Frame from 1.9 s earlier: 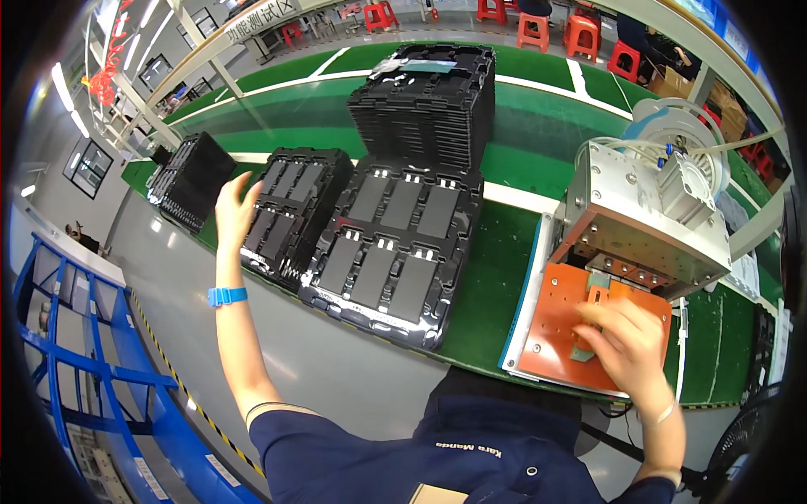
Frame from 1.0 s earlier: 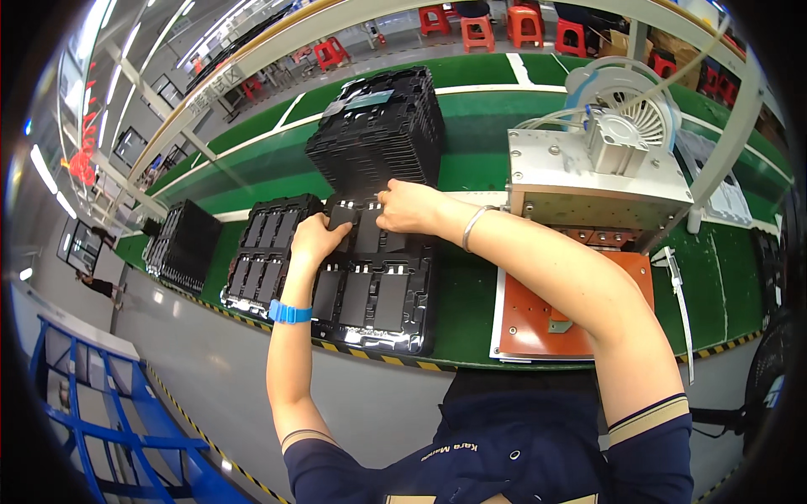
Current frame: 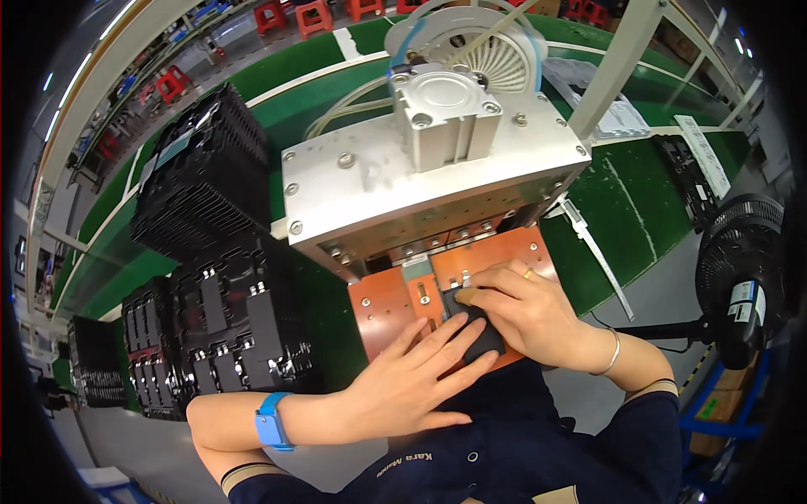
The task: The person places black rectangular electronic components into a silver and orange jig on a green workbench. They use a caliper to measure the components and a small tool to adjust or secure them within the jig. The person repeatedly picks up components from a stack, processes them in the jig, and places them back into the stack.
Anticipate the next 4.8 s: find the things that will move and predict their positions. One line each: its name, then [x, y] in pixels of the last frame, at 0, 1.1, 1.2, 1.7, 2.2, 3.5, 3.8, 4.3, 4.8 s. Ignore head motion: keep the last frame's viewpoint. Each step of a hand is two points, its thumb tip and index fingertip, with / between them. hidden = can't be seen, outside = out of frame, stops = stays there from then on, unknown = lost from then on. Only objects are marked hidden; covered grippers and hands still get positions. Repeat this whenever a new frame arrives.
black rectangular component with metal tabs: [474, 325] [474, 324] [474, 326] [474, 326] [474, 326] [464, 305] [461, 295] [465, 298] [478, 289]
left hand: [464, 416]/[486, 356] [462, 415]/[487, 364] [461, 416]/[487, 364] [462, 414]/[488, 364] [463, 413]/[484, 362] [458, 405]/[470, 343] [459, 397]/[470, 336] [455, 398]/[463, 347] [441, 348]/[432, 322]
right hand: [492, 311]/[470, 295] [491, 299]/[483, 281] [493, 301]/[482, 284] [498, 294]/[483, 286] [498, 291]/[482, 280] [488, 357]/[483, 322] [485, 340]/[480, 308] [485, 355]/[464, 322] [491, 298]/[501, 266]

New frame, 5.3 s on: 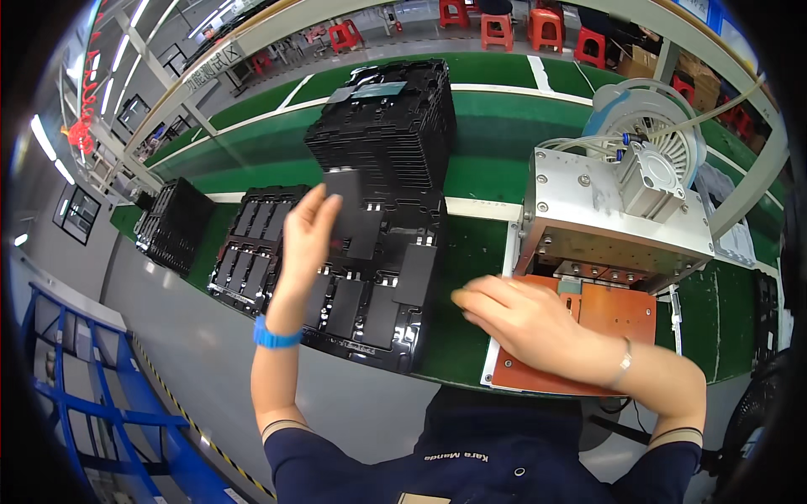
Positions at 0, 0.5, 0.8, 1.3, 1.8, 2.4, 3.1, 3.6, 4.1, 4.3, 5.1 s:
black rectangular component with metal tabs: [343, 204] [340, 225] [339, 228] [339, 228] [339, 228] [339, 228] [339, 228] [339, 228] [339, 228] [339, 228] hidden
black rectangular component with metal tabs: [415, 275] [433, 274] [594, 338] [581, 350] [577, 356] [576, 337] [579, 336] [584, 332] [571, 337] [503, 299] [414, 227]
left hand: [346, 205]/[347, 201] [355, 230]/[351, 203] [346, 218]/[341, 181] [539, 411]/[579, 368] [538, 417]/[574, 375] [535, 414]/[571, 360] unknown
right hand: [481, 317]/[464, 295] [449, 289]/[435, 275] [599, 346]/[592, 330] [595, 330]/[595, 316] [590, 336]/[588, 315] [581, 381]/[591, 348] [582, 371]/[594, 344] [613, 357]/[618, 319] [589, 346]/[605, 332] [583, 356]/[594, 334] [374, 301]/[367, 293]

